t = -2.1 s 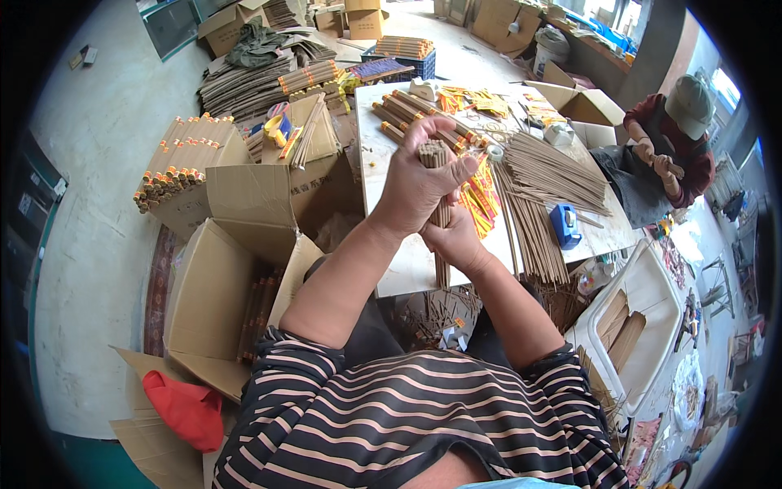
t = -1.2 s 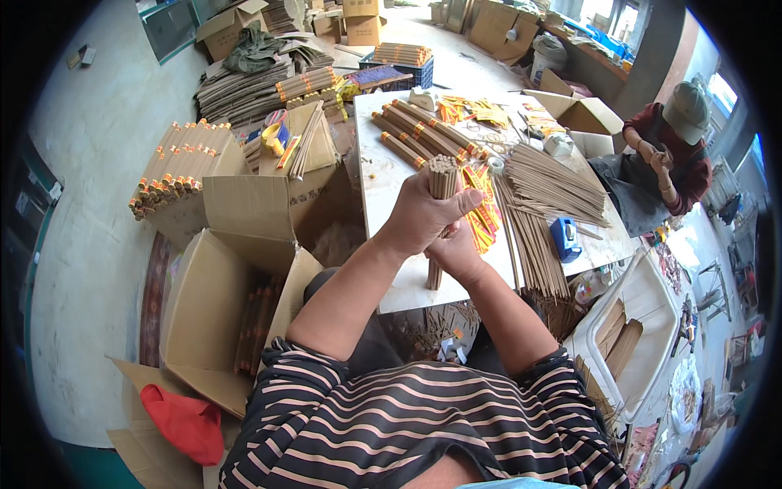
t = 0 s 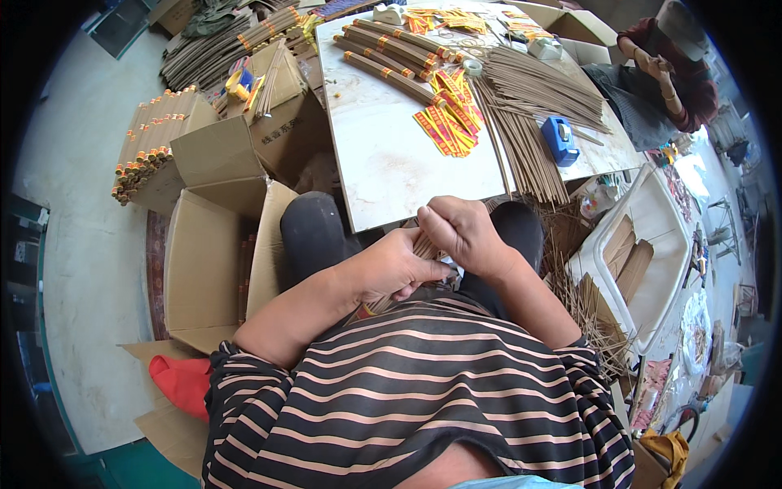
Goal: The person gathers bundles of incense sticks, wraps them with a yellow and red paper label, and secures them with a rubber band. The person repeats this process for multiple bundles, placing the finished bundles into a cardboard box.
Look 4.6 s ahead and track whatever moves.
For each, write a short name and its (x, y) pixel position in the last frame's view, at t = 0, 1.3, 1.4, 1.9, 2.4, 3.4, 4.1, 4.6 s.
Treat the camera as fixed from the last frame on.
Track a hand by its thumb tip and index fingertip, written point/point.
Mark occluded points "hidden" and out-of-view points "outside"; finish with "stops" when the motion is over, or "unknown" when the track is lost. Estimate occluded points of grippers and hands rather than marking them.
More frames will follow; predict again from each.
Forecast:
bundle of brown incense sticks: (389, 291) (367, 251) (367, 252) (369, 250) (368, 252) (386, 276) (399, 268) (401, 269)
yellow and red paper label: hidden (455, 146) (460, 149) (452, 142) (455, 143) (423, 218) (437, 218) (437, 225)
left hand: (451, 268)/(443, 259) (410, 220)/(408, 220) (409, 220)/(409, 220) (410, 220)/(408, 221) (413, 220)/(409, 221) (441, 244)/(438, 238) (427, 215)/(440, 242) (421, 211)/(438, 246)
right hand: (423, 216)/(432, 225) (452, 141)/(457, 141) (458, 142)/(463, 141) (453, 148)/(457, 135) (450, 144)/(456, 141) (427, 220)/(434, 233) (435, 230)/(442, 243) (436, 231)/(443, 244)

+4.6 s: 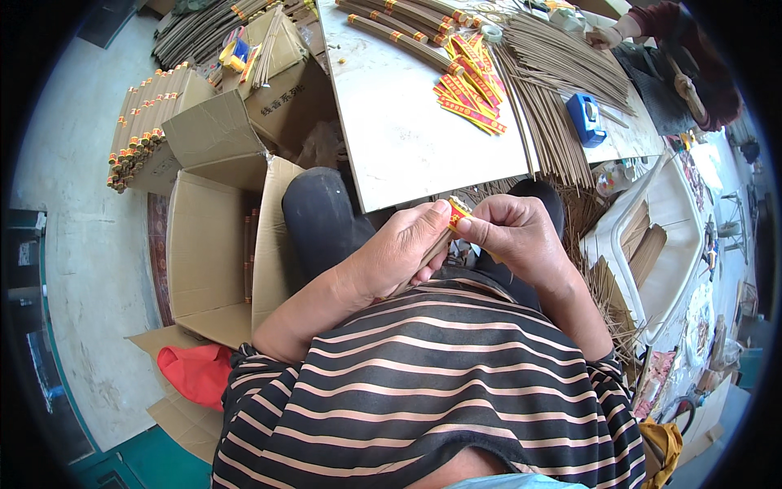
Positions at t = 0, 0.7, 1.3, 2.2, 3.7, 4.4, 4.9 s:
bundle of brown incense sticks: (418, 264) (427, 263) (444, 259) (453, 264) (451, 281) (447, 283) (442, 284)
yellow and red paper label: (458, 215) (461, 216) (475, 214) (487, 233) (488, 247) (490, 253) (490, 260)
left hand: (441, 200)/(458, 237) (445, 202)/(461, 239) (467, 217)/(460, 217) (482, 226)/(444, 200) (480, 245)/(484, 222) (479, 245)/(493, 240) (470, 237)/(488, 256)
right hand: (458, 223)/(464, 236) (463, 227)/(472, 233) (478, 230)/(478, 228) (483, 253)/(471, 240) (492, 262)/(486, 243) (494, 262)/(481, 244) (494, 263)/(483, 255)

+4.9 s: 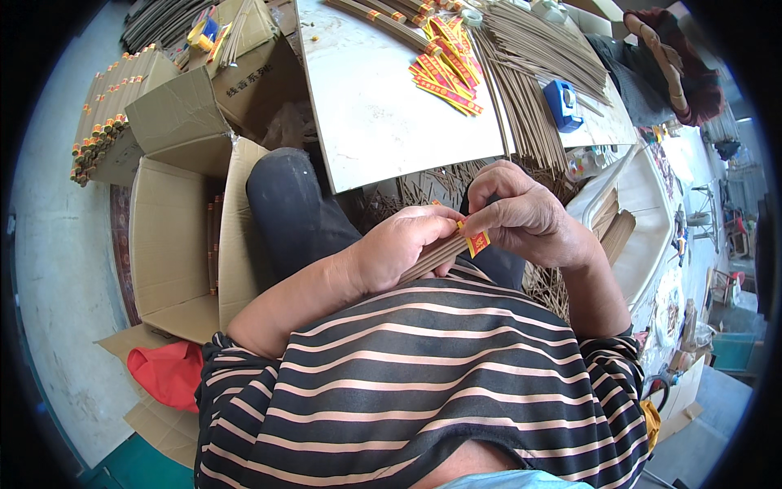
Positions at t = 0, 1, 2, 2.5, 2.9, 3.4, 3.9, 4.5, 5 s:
bundle of brown incense sticks: (423, 265) (412, 240) (417, 253) (426, 232) (425, 245) (427, 227) (439, 214) (445, 212) (449, 210)
yellow and red paper label: (474, 240) (450, 201) (454, 206) (452, 206) (458, 209) (453, 203) (463, 195) (469, 192) (474, 191)
left hand: (452, 216)/(470, 236) (443, 196)/(441, 207) (444, 189)/(456, 205) (454, 215)/(448, 212) (463, 210)/(463, 223) (455, 201)/(453, 216) (468, 192)/(463, 209) unknown
right hand: (479, 242)/(469, 234) (455, 212)/(459, 215) (465, 220)/(455, 190) (458, 223)/(458, 193) (461, 227)/(467, 202) (475, 195)/(465, 178) (563, 112)/(566, 118) (574, 125)/(572, 127) (568, 125)/(569, 131)

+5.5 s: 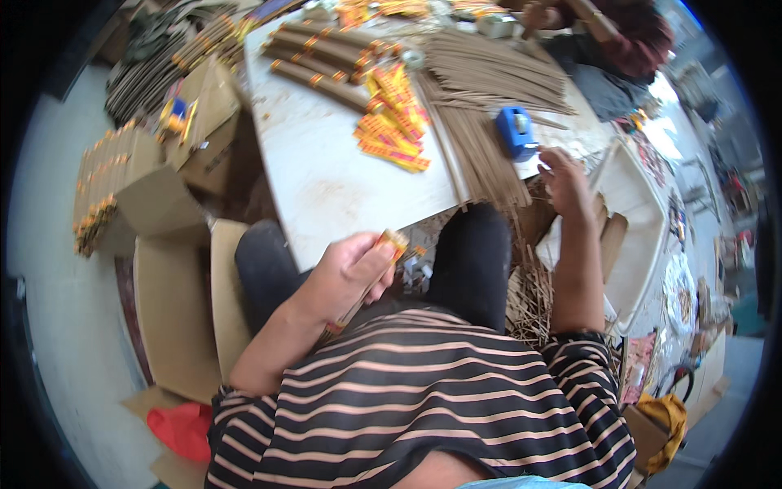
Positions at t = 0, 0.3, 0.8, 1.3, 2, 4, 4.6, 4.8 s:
bundle of brown incense sticks: (354, 302) (336, 310) (339, 307) (344, 301) (341, 302) (329, 323) (294, 193) (284, 185)
yellow and red paper label: (391, 246) (375, 237) (368, 242) (373, 238) (375, 240) (368, 262) (235, 124) (181, 121)
piece of clear tape: (535, 152) (413, 236) (376, 248) hidden hidden hidden hidden hidden
left hand: (391, 242)/(397, 259) (385, 243)/(391, 247) (384, 261)/(381, 251) (384, 258)/(384, 247) (384, 262)/(384, 248) (340, 247)/(396, 217) (251, 141)/(259, 117) (186, 132)/(212, 104)
right hand: (548, 147)/(544, 150) (437, 259)/(447, 256) (379, 263)/(386, 257) (384, 251)/(394, 248) (385, 249)/(400, 243) (379, 258)/(370, 242) (430, 218)/(422, 207) (364, 267)/(351, 263)

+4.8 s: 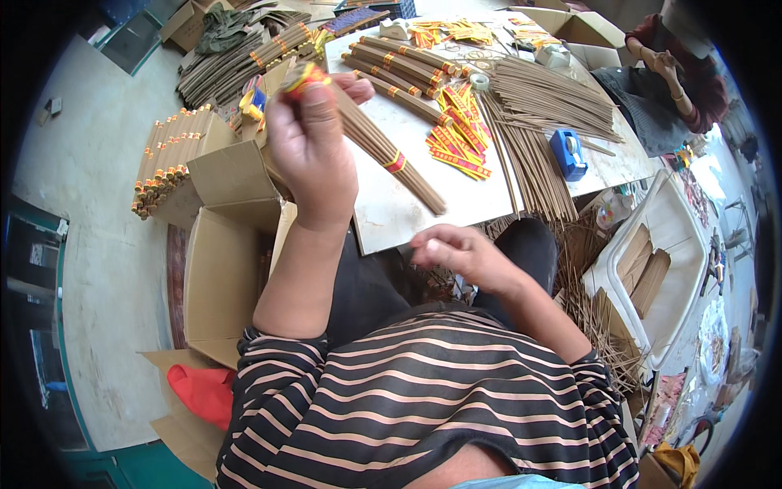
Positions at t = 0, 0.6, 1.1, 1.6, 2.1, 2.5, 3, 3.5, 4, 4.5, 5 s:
bundle of brown incense sticks: (379, 147) (491, 125) (407, 157) (418, 196) (417, 201) (419, 203) (412, 200) (419, 200) (403, 173) (416, 145) (410, 150)
yellow and red paper label: (305, 83) (447, 214) (451, 233) (488, 290) (483, 300) (486, 295) (480, 289) (460, 296) hidden hidden hidden
left hand: (314, 89)/(327, 79) (405, 204)/(414, 202) (404, 94)/(398, 81) (353, 66)/(347, 89) (365, 84)/(356, 104) (374, 93)/(371, 95) (374, 99)/(363, 86) (273, 110)/(359, 62) (435, 136)/(412, 121) (452, 112)/(440, 89) (434, 101)/(428, 88)
right hand: (426, 245)/(412, 245) (443, 145)/(454, 157) (393, 183)/(410, 182) (395, 191)/(410, 208) (392, 216)/(406, 214) (406, 221)/(421, 218) (384, 207)/(403, 200) (386, 212)/(398, 206) (389, 206)/(393, 175) (379, 172)/(374, 146) (384, 159)/(387, 139)

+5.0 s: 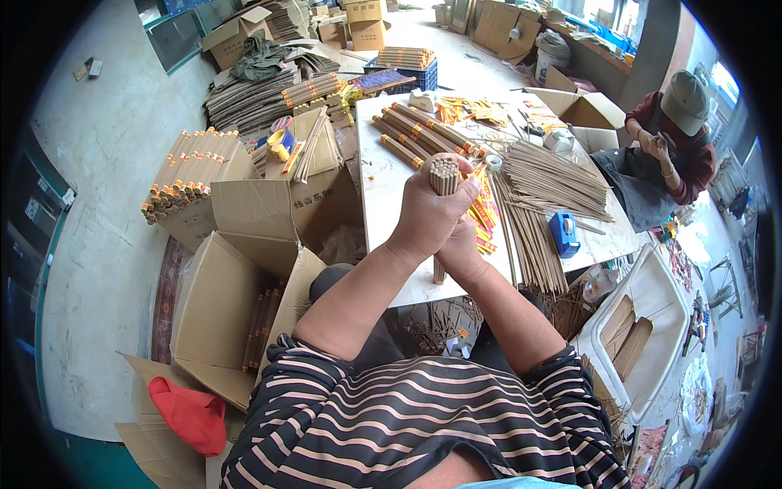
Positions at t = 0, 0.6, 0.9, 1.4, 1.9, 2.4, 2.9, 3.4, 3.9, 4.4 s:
bundle of brown incense sticks: (442, 222) (437, 270) (393, 355) (409, 354) (420, 344) (397, 335) (395, 331) (398, 332) (397, 330) (398, 337)
yellow and red paper label: hidden hidden hidden (468, 236) (468, 236) (468, 236) (480, 252) (500, 248) (497, 244) (493, 240)
yellow and red paper label: hidden hidden hidden hidden hidden hidden hidden (479, 240) (479, 237) (464, 275)
left hand: (472, 186)/(468, 174) (490, 274)/(486, 244) (472, 309)/(474, 310) (454, 301)/(458, 321) (452, 297)/(461, 324) (426, 289)/(432, 310) (422, 285)/(429, 307) (424, 286)/(432, 308) stops
right hand: (416, 226)/(420, 210) (466, 246)/(476, 242) (470, 280)/(470, 286) (465, 300)/(454, 295) (465, 300)/(454, 295) (467, 238)/(471, 229) (472, 237)/(478, 236) (495, 229)/(498, 231) (475, 231)/(483, 227) (466, 275)/(464, 280)

